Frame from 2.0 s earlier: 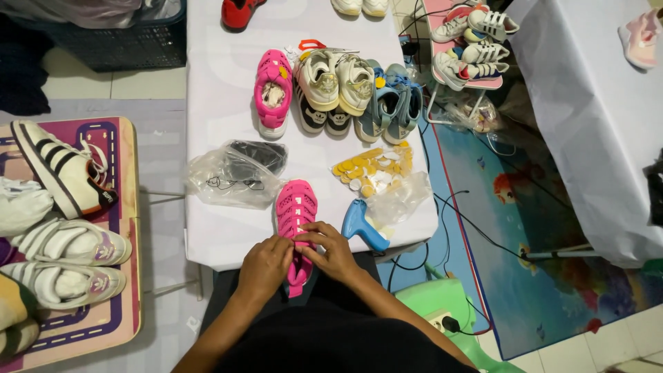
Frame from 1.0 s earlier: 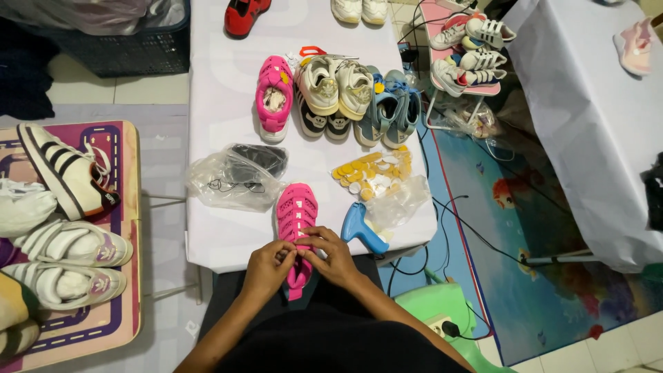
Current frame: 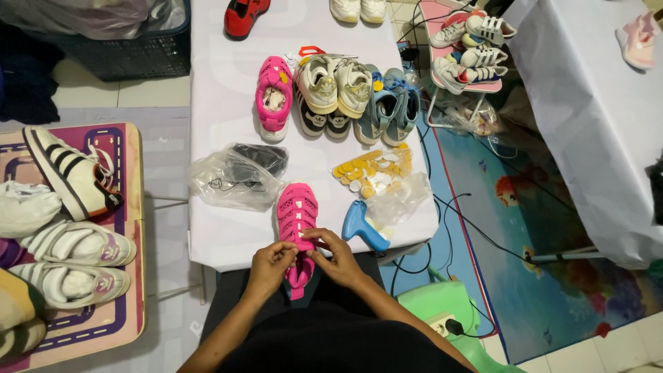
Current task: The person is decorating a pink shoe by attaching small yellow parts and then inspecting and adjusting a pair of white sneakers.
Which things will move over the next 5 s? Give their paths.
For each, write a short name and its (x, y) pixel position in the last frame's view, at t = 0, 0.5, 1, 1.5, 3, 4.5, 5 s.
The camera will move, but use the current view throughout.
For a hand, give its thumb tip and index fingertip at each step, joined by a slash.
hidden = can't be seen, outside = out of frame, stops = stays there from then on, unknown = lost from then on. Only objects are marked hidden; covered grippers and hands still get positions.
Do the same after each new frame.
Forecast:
right hand: (306, 250)/(302, 235) (305, 249)/(302, 237) (305, 251)/(301, 238) (306, 251)/(302, 238) (299, 246)/(301, 241) (293, 254)/(297, 236) (296, 254)/(296, 232)

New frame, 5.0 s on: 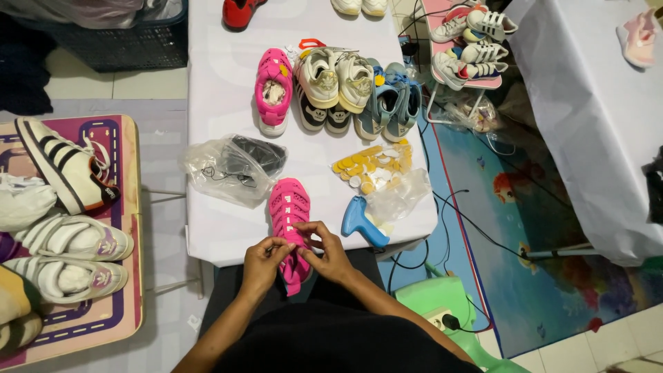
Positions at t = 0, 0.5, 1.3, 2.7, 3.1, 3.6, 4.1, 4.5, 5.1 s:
pink shoe: (291, 233) (291, 234) (292, 233) (290, 228) (289, 216) (287, 216) (291, 219) (289, 211) (289, 214)
round yellow tag with string: hidden hidden hidden hidden hidden (273, 232) (283, 217) stops
left hand: (294, 249)/(291, 245) (298, 251)/(293, 245) (294, 244)/(297, 240) (274, 241)/(276, 234) (257, 228)/(262, 219) (248, 244)/(257, 236) (271, 213)/(280, 208) (293, 222)/(301, 221) (290, 246)/(295, 239)
right hand: (297, 249)/(297, 228) (298, 248)/(304, 232) (296, 249)/(298, 244) (314, 231)/(315, 232) (323, 229)/(322, 231) (340, 219)/(341, 221) (332, 225)/(333, 228) (311, 246)/(313, 249) (279, 282)/(275, 272)

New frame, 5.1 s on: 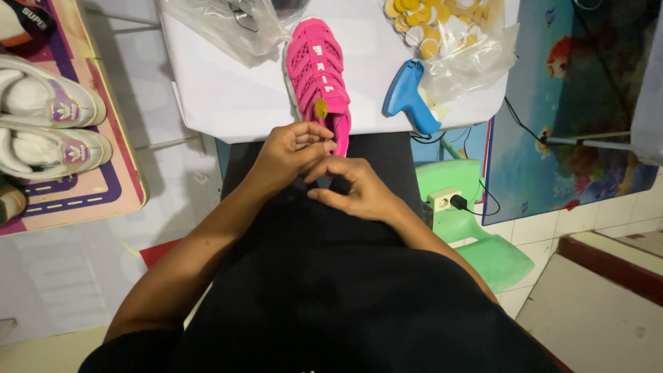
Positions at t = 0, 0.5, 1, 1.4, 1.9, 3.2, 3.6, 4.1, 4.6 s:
round yellow tag with string: (321, 108) (324, 115) (324, 108) (341, 92) (339, 93) (324, 108) (325, 107) (327, 112) (338, 110)
left hand: (327, 145)/(332, 135) (326, 156)/(330, 144) (320, 146)/(327, 134) (319, 147)/(329, 141) (315, 147)/(320, 134) (346, 150)/(356, 141) (337, 152)/(350, 146) (334, 162)/(345, 157) (322, 152)/(336, 148)
right hand: (313, 194)/(308, 182) (326, 123)/(326, 110) (329, 104)/(331, 101) (352, 92)/(350, 83) (349, 95)/(348, 84) (333, 167)/(334, 166) (351, 160)/(344, 156) (335, 125)/(322, 100) (345, 118)/(346, 111)

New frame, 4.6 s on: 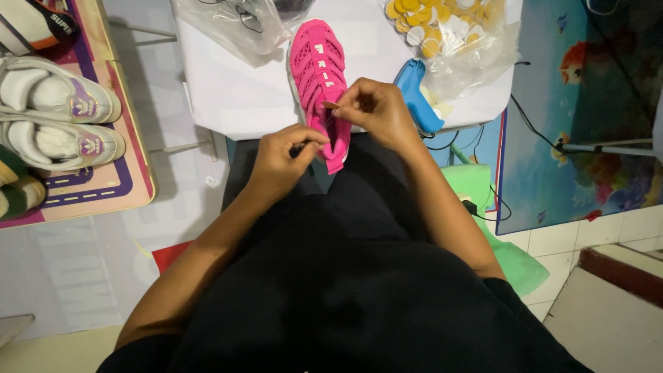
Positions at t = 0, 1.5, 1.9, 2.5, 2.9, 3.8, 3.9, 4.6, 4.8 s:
round yellow tag with string: (330, 105) (339, 91) (328, 99) (326, 94) (327, 95) hidden hidden (327, 103) (325, 113)
left hand: (316, 146)/(329, 141) (309, 142)/(322, 136) (306, 142)/(313, 134) (307, 141)/(314, 131) (308, 123)/(314, 113) (338, 86)/(349, 73) (331, 99)/(345, 88) (336, 157)/(350, 140) (339, 158)/(347, 145)
right hand: (339, 113)/(339, 105) (351, 88)/(347, 91) (344, 92)/(345, 88) (345, 94)/(345, 88) (332, 125)/(334, 104) (368, 135)/(367, 131) (365, 140)/(364, 136) (341, 166)/(336, 165) (343, 167)/(339, 162)

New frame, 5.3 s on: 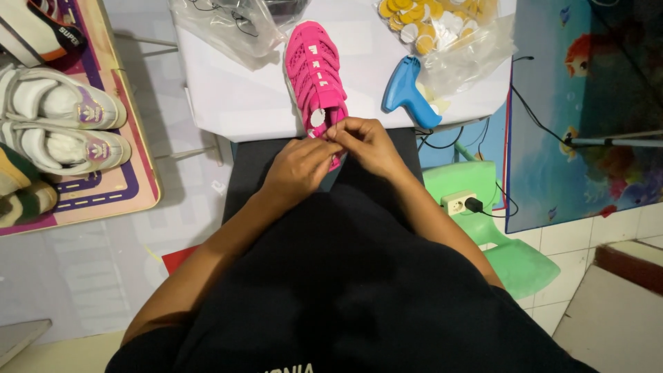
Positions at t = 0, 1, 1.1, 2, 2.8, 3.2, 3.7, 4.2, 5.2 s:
round yellow tag with string: (317, 117) (326, 108) (329, 102) (336, 94) (333, 94) (332, 92) (329, 91) stops
left hand: (333, 154)/(342, 146) (317, 107)/(320, 107) (325, 96)/(327, 94) (325, 91)/(335, 89) (322, 99)/(330, 94) (320, 99)/(329, 93) (311, 98)/(322, 86) (293, 129)/(297, 113) (322, 170)/(326, 136)
right hand: (333, 131)/(328, 138) (337, 131)/(334, 139) (339, 127)/(336, 136) (343, 131)/(338, 134) (335, 131)/(332, 133) (326, 154)/(323, 131) (333, 157)/(331, 145) (327, 169)/(325, 136) (326, 171)/(326, 128)

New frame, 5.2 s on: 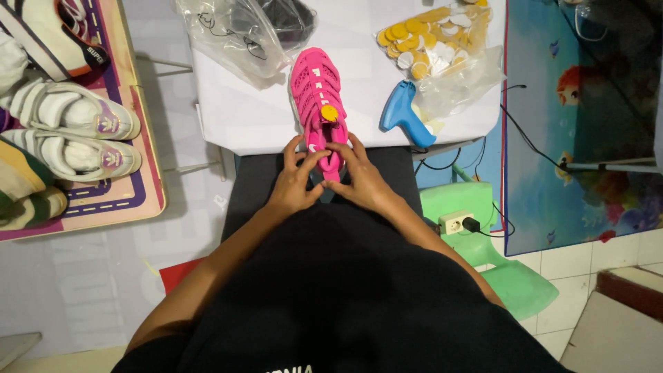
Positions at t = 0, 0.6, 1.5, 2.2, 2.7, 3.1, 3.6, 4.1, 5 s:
pink shoe: (320, 112) (322, 124) outside outside outside stops
round yellow tag with string: (328, 113) (322, 113) outside outside outside stops
left hand: (323, 183)/(327, 151) (319, 186)/(311, 169) outside outside (267, 152)/(246, 114) (286, 162)/(270, 115) (286, 157)/(268, 113) (287, 158)/(268, 113) (289, 160)/(275, 110)
right hand: (326, 183)/(328, 143) (327, 203)/(324, 157) (286, 55)/(287, 10) (295, 69)/(302, 34) (319, 166)/(319, 136) (328, 168)/(326, 137) (332, 176)/(332, 145) (332, 172)/(330, 142) (328, 169)/(334, 132)

